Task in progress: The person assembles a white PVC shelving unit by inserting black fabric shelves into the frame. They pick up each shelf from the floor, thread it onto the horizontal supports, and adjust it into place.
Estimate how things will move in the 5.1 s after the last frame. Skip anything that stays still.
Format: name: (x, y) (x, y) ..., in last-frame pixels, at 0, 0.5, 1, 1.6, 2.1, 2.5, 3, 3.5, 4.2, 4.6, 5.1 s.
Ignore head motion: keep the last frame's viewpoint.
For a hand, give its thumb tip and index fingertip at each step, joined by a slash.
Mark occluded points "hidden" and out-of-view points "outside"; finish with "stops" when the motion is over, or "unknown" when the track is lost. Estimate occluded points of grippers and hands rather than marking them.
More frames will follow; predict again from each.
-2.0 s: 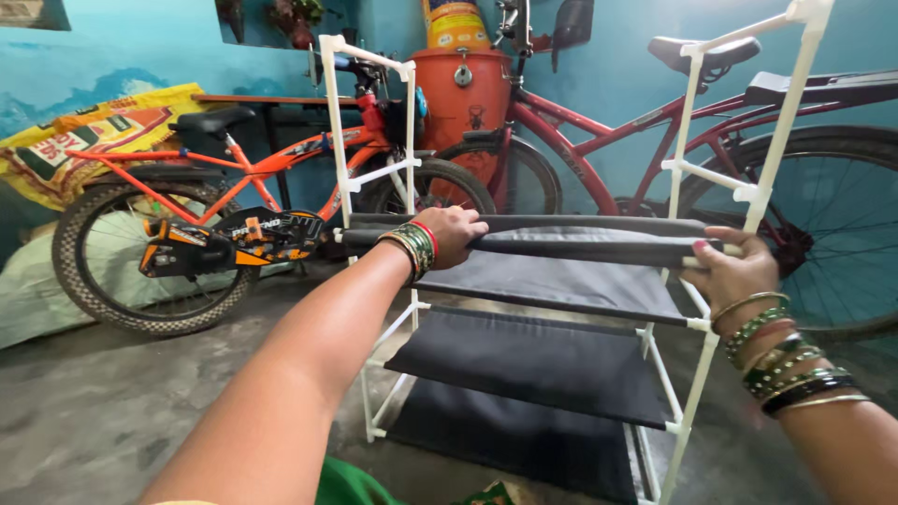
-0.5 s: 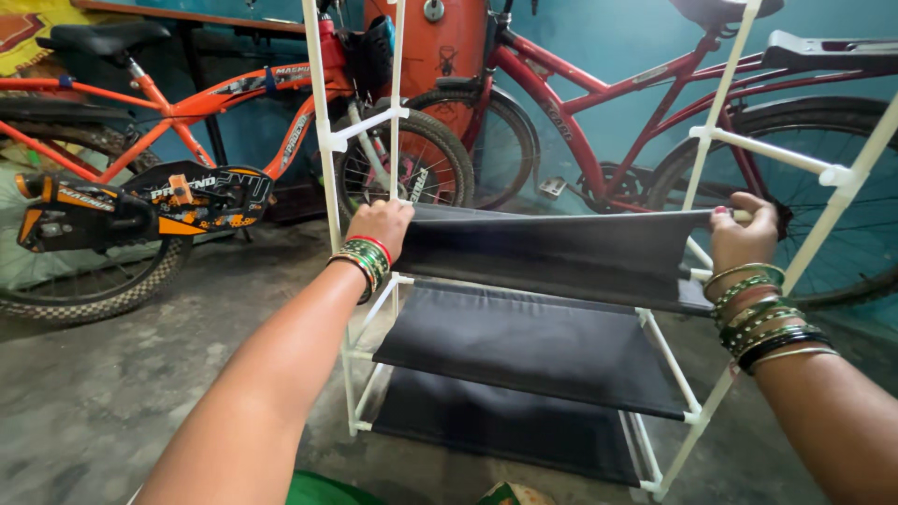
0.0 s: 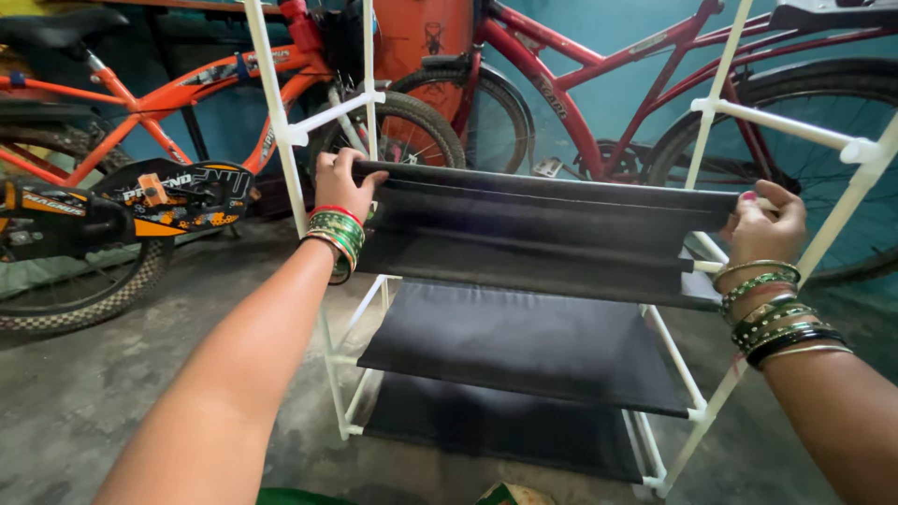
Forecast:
black fabric shelf with rods: (540, 227) (529, 244) (536, 239) (542, 248) (550, 254) (542, 249) (551, 234) (563, 239) (565, 235) stops
left hand: (383, 175)/(364, 161) (360, 175)/(360, 168) (368, 170)/(373, 175) (407, 202)/(378, 183) (418, 238)/(429, 225) (402, 201)/(406, 190) (436, 246)/(432, 221) (439, 221)/(445, 214) (367, 195)/(367, 188) (348, 129)/(354, 129) (341, 132)/(348, 134)
right hand: (746, 195)/(761, 180) (739, 208)/(742, 200) (740, 205)/(714, 213) (718, 224)/(724, 233) (700, 246)/(720, 241) (673, 277)/(706, 250) (740, 235)/(748, 233) (729, 210)/(739, 202) (831, 235)/(805, 229) (822, 234)/(779, 256) (815, 254)/(798, 259)

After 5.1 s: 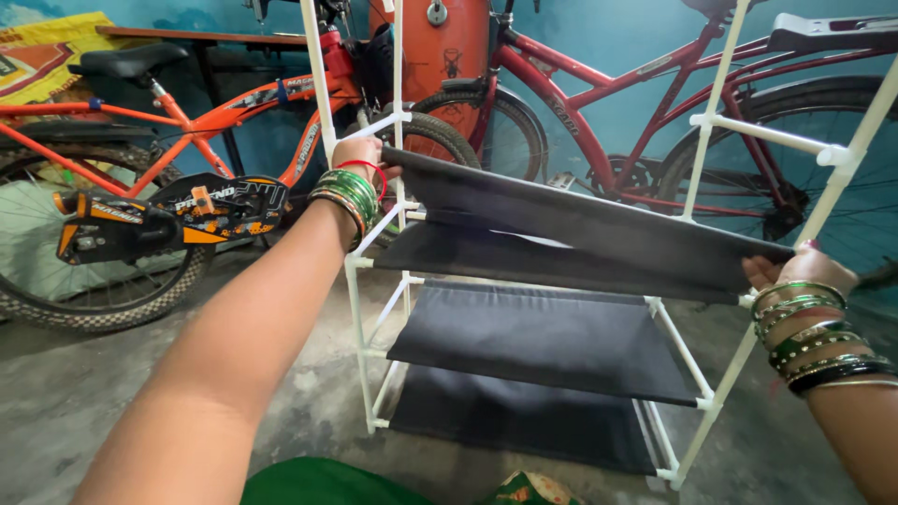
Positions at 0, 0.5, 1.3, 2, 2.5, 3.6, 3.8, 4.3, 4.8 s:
black fabric shelf with rods: (575, 227) (558, 230) (537, 200) (485, 232) (488, 217) (492, 225) (494, 226) (487, 227) (488, 240)
left hand: (377, 141)/(383, 143) (367, 135)/(375, 133) (341, 131)/(346, 123) (347, 150)/(355, 140) (348, 161)/(353, 154) (347, 152)/(342, 145) stops
right hand: (813, 250)/(799, 255) (776, 242)/(801, 260) (612, 217)/(636, 174) (516, 200)/(503, 171) (532, 191)/(507, 167) (517, 191)/(496, 171) (517, 193)/(496, 173) (513, 199)/(493, 177) (511, 208)/(490, 187)

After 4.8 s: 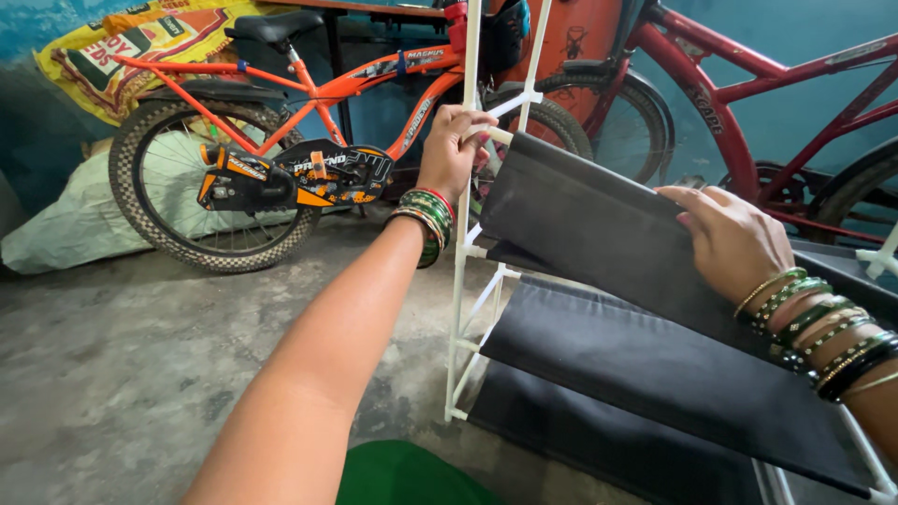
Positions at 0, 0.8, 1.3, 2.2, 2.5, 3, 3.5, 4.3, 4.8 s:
black fabric shelf with rods: (645, 252) (635, 246) (640, 255) (647, 234) (645, 238) (662, 229) (666, 237) (752, 254) (716, 251)
left hand: (485, 133)/(494, 124) (485, 131)/(493, 128) (486, 132)/(495, 127) (479, 123)/(492, 132) (484, 123)/(493, 135) (484, 124)/(492, 136) (486, 120)/(499, 127) outside outside
right hand: (683, 219)/(660, 190) (671, 205)/(667, 189) (663, 215)/(659, 197) (672, 192)/(669, 172) (670, 195)/(667, 175) (683, 167)/(679, 153) (680, 182)/(680, 156) outside outside

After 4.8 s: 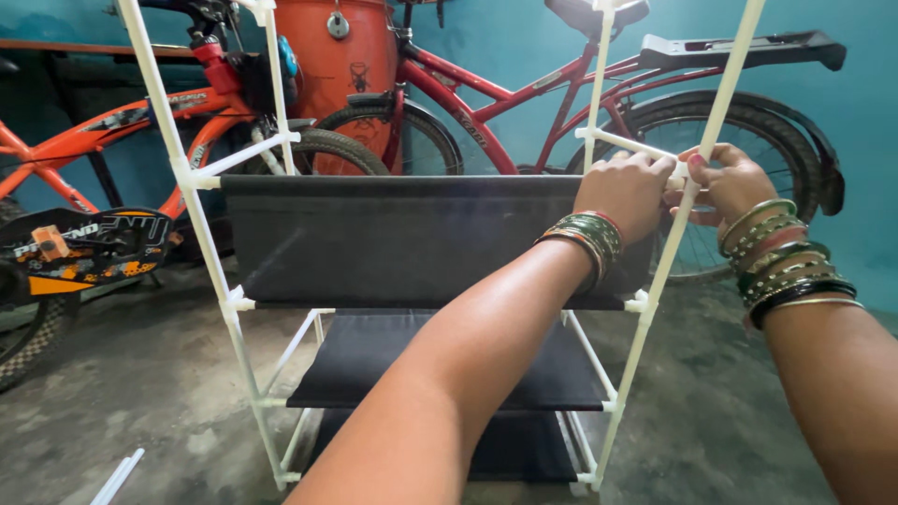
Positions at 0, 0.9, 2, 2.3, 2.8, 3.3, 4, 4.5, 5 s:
black fabric shelf with rods: (442, 241) (423, 235) (439, 230) (442, 228) (435, 231) (437, 231) (455, 237) stops
left hand: (662, 193)/(667, 173) (652, 171)/(684, 150) (693, 177)/(685, 160) (693, 174)/(679, 160) (689, 175)/(674, 160) (685, 175)/(676, 164) (387, 177)/(360, 139) (236, 170)/(142, 150) (228, 162)/(207, 164)
right hand: (690, 155)/(686, 159) (698, 154)/(694, 158) (703, 153)/(690, 155) (705, 151)/(691, 153) (696, 154)/(689, 156) (696, 156)/(695, 156) (686, 157)/(705, 145) (679, 155)/(695, 148) (673, 162)/(689, 159)

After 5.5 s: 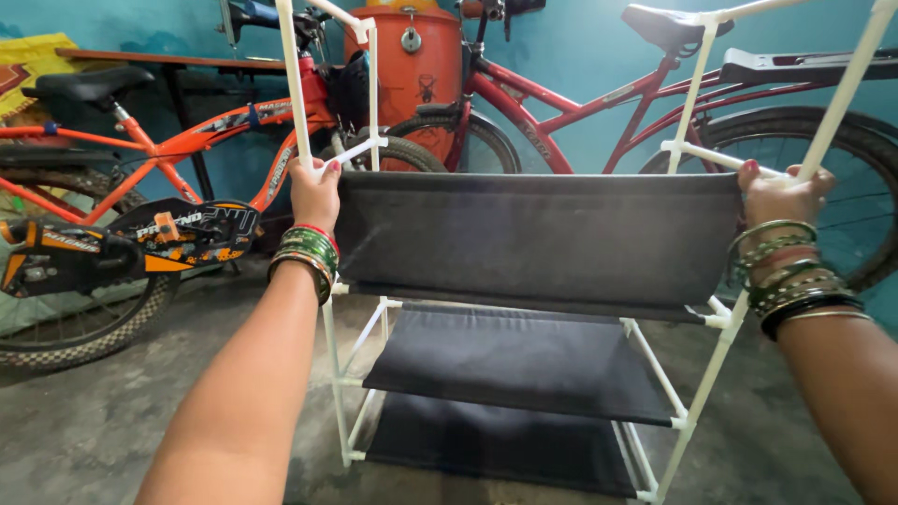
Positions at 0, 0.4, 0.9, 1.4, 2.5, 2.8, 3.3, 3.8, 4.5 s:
black fabric shelf with rods: (533, 241) (535, 241) (535, 238) (538, 232) (537, 243) (540, 236) (543, 215) (541, 216) (545, 184)
left hand: (335, 162)/(317, 163) (334, 162)/(316, 164) (363, 247)/(323, 212) (391, 275)/(384, 268) (379, 258)/(383, 241) (380, 245)/(374, 238) (353, 222)/(349, 216) (398, 123)/(348, 100) (340, 108)/(329, 110)
right hand: (753, 173)/(804, 172) (753, 167)/(793, 170) (722, 254)/(784, 228) (673, 298)/(688, 284) (658, 268)/(664, 261) (661, 258)/(668, 251) (689, 243)/(693, 240) (689, 252)/(697, 231) (733, 250)/(734, 231)

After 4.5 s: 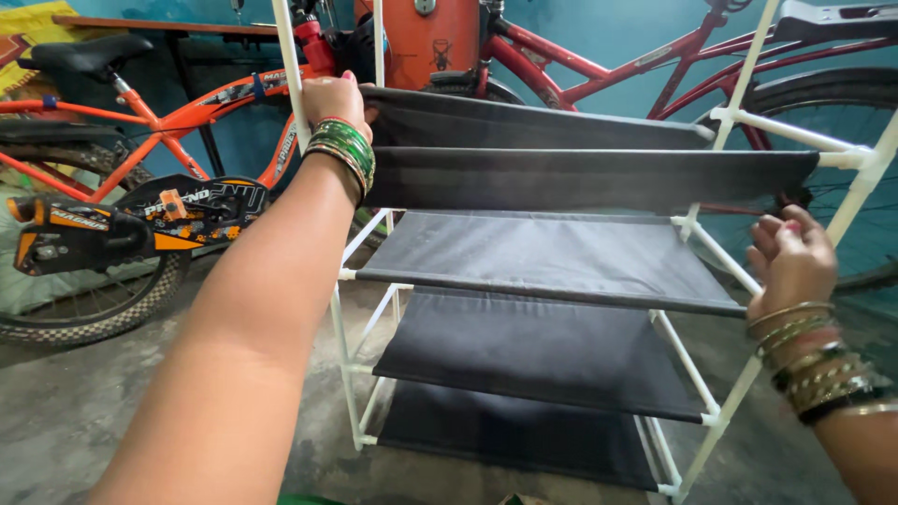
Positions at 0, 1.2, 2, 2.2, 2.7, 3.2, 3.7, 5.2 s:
black fabric shelf with rods: (568, 157) (564, 157) (574, 154) (571, 152) (596, 155) (571, 161) (595, 164) (543, 193)
left hand: (343, 73)/(332, 76) (356, 93)/(357, 92) (312, 91)/(330, 100) (316, 79)/(339, 91) (362, 74)/(373, 71) (354, 89)/(364, 83) (357, 73)/(369, 70) (275, 99)/(263, 82)
right hand: (787, 228)/(789, 207) (772, 154)/(782, 160) outside/(836, 264) outside/(887, 281) outside (777, 54)/(790, 57) (743, 126)/(758, 109) (518, 144)/(516, 138)

